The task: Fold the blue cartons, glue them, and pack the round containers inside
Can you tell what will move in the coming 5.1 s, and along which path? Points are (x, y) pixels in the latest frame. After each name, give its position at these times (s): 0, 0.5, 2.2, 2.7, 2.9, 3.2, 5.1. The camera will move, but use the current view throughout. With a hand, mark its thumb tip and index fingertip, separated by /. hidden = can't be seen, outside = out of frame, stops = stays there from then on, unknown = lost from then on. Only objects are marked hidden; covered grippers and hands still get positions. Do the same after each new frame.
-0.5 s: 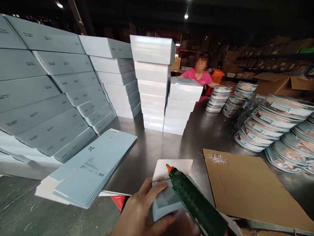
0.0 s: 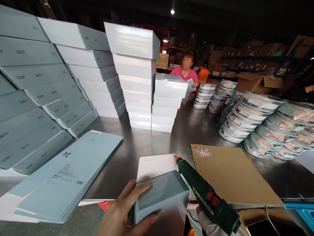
light blue carton: (161, 197) (157, 203) hidden hidden (158, 163) (156, 180) (158, 166)
green glue gun: (206, 195) (226, 180) (232, 175) (232, 175) (232, 175) hidden hidden
round clear container: (260, 102) (260, 102) hidden (249, 94) (236, 104) (163, 155) hidden
left hand: (149, 208)/(151, 185) (140, 223)/(144, 193) unknown
right hand: (199, 206)/(199, 208) (229, 175)/(229, 184) unknown

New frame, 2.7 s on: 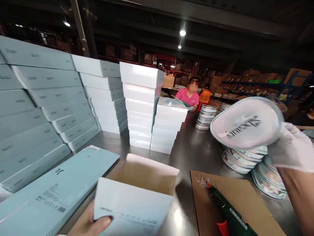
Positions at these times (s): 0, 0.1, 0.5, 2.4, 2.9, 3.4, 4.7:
light blue carton: hidden (143, 203) (137, 229) (143, 207) (146, 207) (135, 214) (162, 200)
green glue gun: (231, 215) (231, 215) hidden hidden hidden hidden (226, 235)
round clear container: (246, 123) (233, 132) (151, 191) hidden hidden hidden hidden

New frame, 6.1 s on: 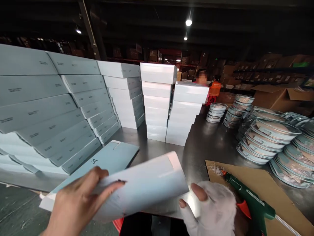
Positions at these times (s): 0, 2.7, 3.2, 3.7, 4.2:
light blue carton: (137, 187) (173, 217) (171, 209) (171, 215) (173, 222)
green glue gun: (249, 200) (274, 223) (264, 214) (257, 206) (251, 200)
left hand: (115, 178)/(101, 178) (159, 228)/(163, 199) (166, 229)/(171, 200) (159, 225)/(161, 199) outside/(160, 208)
right hand: (186, 197)/(188, 184) outside/(246, 224) unknown

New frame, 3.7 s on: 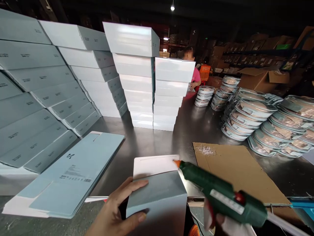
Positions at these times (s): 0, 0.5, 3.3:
light blue carton: (157, 195) (160, 200) (160, 182)
round clear container: (255, 109) (255, 109) (171, 157)
left hand: (144, 207)/(147, 183) (143, 217)/(147, 190) (142, 188)/(149, 151)

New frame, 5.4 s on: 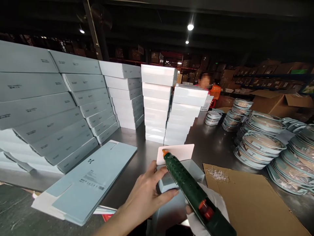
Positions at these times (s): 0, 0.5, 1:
green glue gun: (194, 193) (219, 195) (239, 205)
left hand: (175, 188)/(175, 171) (171, 188)/(171, 171) (158, 204)/(166, 177)
right hand: (186, 205)/(184, 201) (209, 202)/(210, 199) (243, 201)/(245, 204)

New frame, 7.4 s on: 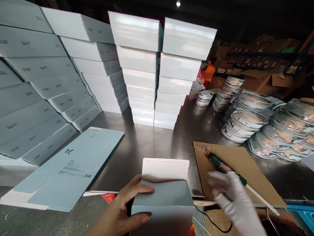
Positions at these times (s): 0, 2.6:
light blue carton: (163, 197) (161, 185)
round clear container: (248, 118) (171, 162)
left hand: (145, 213)/(149, 191) (144, 194)/(149, 154)
right hand: (214, 194)/(217, 173) (201, 153)/(195, 146)

